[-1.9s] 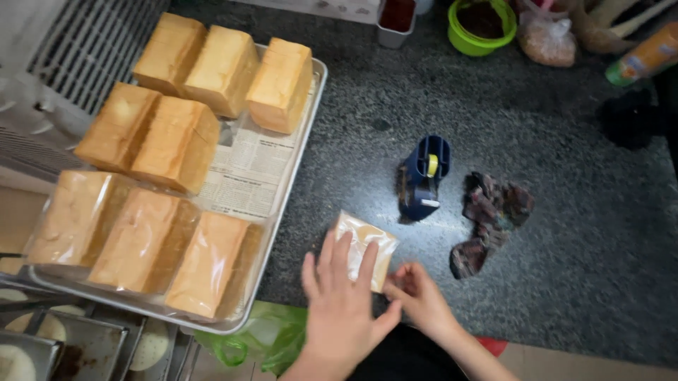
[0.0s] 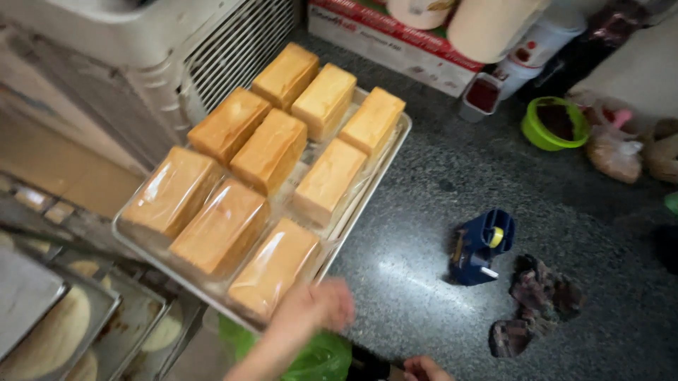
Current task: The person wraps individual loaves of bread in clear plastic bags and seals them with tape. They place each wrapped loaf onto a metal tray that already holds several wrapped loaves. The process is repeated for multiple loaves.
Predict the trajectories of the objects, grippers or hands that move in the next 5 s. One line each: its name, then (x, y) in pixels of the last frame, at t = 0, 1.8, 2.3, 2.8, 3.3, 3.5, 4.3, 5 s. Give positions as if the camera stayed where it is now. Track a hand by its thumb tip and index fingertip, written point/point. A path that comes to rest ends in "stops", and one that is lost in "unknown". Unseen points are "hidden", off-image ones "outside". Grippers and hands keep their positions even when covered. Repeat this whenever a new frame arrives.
golden sliced bread loaf: (269, 150) (269, 150) (269, 150) (269, 150) (268, 145) (270, 146) (388, 231) (433, 281)
clear plastic bag: hidden hidden hidden (193, 315) (294, 222) (289, 216) (331, 274) (389, 358)

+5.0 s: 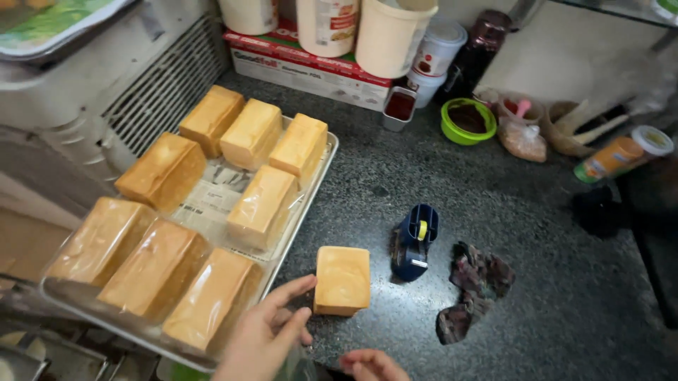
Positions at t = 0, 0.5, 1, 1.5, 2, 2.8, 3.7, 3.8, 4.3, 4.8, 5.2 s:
clear plastic bag: (307, 367) (336, 361) (360, 339) (357, 359) (401, 370) (335, 379) (354, 339) (357, 342) (389, 333) (389, 259) (381, 276)
left hand: (309, 314)/(313, 280) (333, 321)/(328, 270) (344, 319)/(331, 331) (301, 326)/(318, 304) (300, 347)/(264, 358) (303, 297)/(311, 299) (315, 247)/(319, 251) (316, 250)/(320, 255) (317, 246)/(319, 253) (314, 262)/(330, 271) (322, 287)/(325, 293)
right hand: (354, 364)/(346, 361) (368, 327)/(350, 336) (360, 363)/(391, 291) (424, 303)/(414, 294) (547, 273)/(553, 289) (397, 309)/(388, 325) (383, 248)/(379, 252) (384, 246)/(379, 249) (377, 245)/(374, 244) (371, 265)/(365, 265) (369, 278)/(359, 273)

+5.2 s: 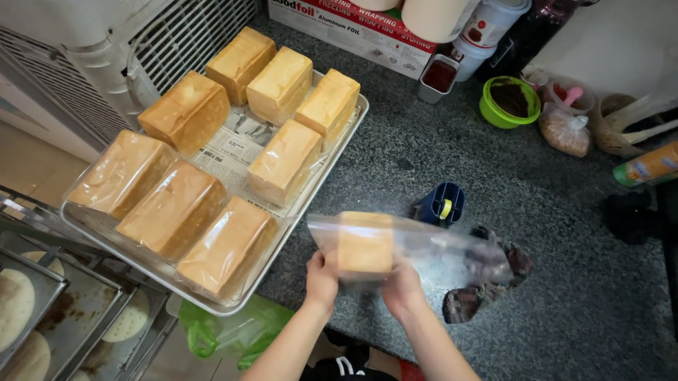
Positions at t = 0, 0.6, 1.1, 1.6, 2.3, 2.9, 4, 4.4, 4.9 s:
golden sliced bread loaf: (366, 244) (366, 242) (365, 254) (359, 268) (372, 239) (372, 239) (372, 239) (387, 228) (375, 251)
clear plastic bag: (397, 248) (390, 243) (375, 209) (354, 229) (371, 225) (371, 230) (370, 233) (387, 228) (389, 239)
left hand: (336, 249)/(337, 255) (328, 222)/(341, 210) (336, 204)/(360, 225) (363, 335)/(329, 264) (347, 280)/(346, 263) (343, 286)/(335, 285) (343, 291)/(333, 271) (365, 236)/(352, 261) (391, 174)/(371, 185)
right hand: (386, 248)/(375, 241) (396, 242)/(374, 231) (405, 219)/(373, 232) (386, 294)/(388, 265) (388, 285)/(397, 284) (409, 288)/(406, 287) (400, 300)/(411, 292) (422, 250)/(422, 268) (413, 280)/(413, 306)

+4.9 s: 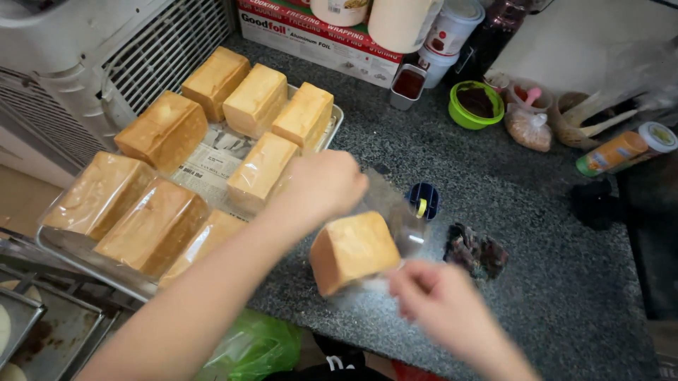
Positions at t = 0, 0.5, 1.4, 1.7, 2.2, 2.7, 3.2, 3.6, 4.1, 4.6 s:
golden sliced bread loaf: (354, 252) (372, 281) (350, 251) (350, 251) (349, 250) (350, 246) (349, 242) (348, 244) stops
clear plastic bag: (366, 238) (379, 268) (357, 245) (359, 245) (357, 238) (349, 230) (346, 230) (347, 235) (351, 242) (350, 243)
left hand: (361, 176)/(345, 188) (384, 272)/(385, 250) (301, 237)/(312, 193) (297, 273)/(293, 229) (342, 276)/(307, 240) (340, 252)/(314, 227) (356, 281)/(345, 244) (355, 283)/(361, 254) (348, 290)/(365, 264) (345, 294)/(366, 268)
right hand: (388, 275)/(390, 300) (392, 270)/(387, 255) (408, 238)/(404, 234) (434, 247)/(421, 227) (374, 263)/(385, 232) (365, 262)/(368, 231) (358, 257)/(343, 240) (371, 233)/(366, 215) (371, 226)/(368, 213) (352, 225)/(352, 188)

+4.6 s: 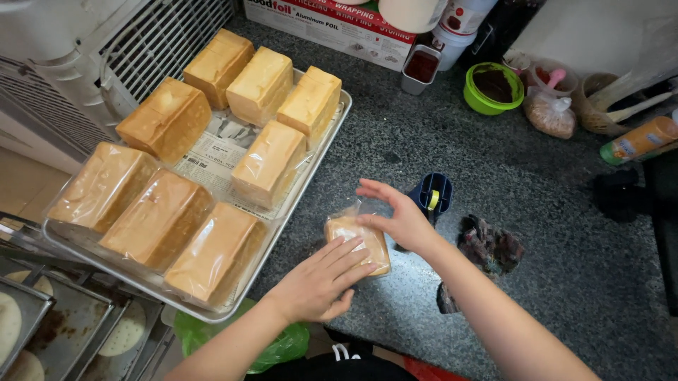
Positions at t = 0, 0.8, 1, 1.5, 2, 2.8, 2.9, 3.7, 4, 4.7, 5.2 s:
clear plastic bag: (357, 238) (357, 243) (357, 245) (353, 242) (355, 246) (345, 245) (345, 247) (355, 250) (355, 245) (356, 245) (361, 243)
left hand: (352, 291)/(373, 265) (346, 283)/(380, 259) (345, 283)/(375, 260) (352, 285)/(383, 262) (350, 282)/(379, 263) (365, 283)/(387, 267) (363, 286)/(385, 276) (341, 290)/(352, 241) (348, 282)/(343, 255) (343, 278)/(358, 256) (349, 282)/(361, 249)
right hand: (359, 219)/(359, 180) (350, 224)/(339, 210) (349, 232)/(340, 226) (362, 249)/(337, 211) (340, 226)/(328, 221) (356, 252)/(344, 241) (357, 255)/(344, 243) (353, 272)/(347, 264) (361, 273)/(354, 263) (359, 236)/(353, 214) (371, 230)/(362, 223)

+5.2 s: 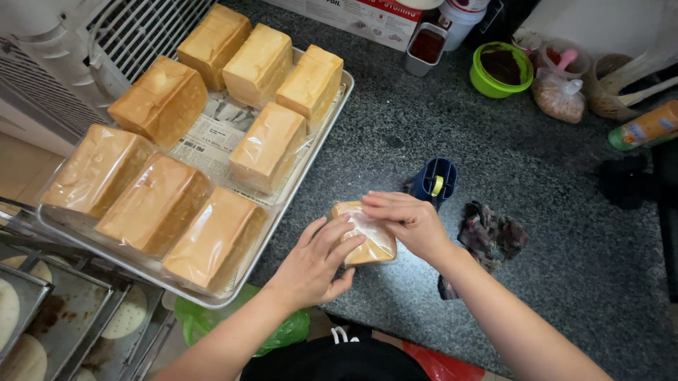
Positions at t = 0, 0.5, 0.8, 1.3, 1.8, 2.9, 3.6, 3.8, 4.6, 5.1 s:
strip of clear tape: hidden hidden hidden hidden hidden (432, 236) (409, 240) (403, 241) (371, 244) (361, 244)
left hand: (350, 270)/(363, 237) (353, 264)/(372, 225) (347, 267)/(368, 225) (347, 266)/(367, 243) (350, 266)/(367, 242) (350, 266)/(368, 243) (347, 268)/(366, 245) (348, 267)/(366, 244) (344, 268)/(349, 240) (344, 267)/(362, 243)
right hand: (373, 217)/(364, 210) (377, 218)/(362, 218) (380, 224)/(364, 223) (418, 217)/(402, 221) (442, 206)/(438, 212) (439, 230)/(442, 238) (417, 236)/(414, 237) (414, 241)/(410, 240) (385, 254)/(416, 245) (380, 265)/(398, 259)

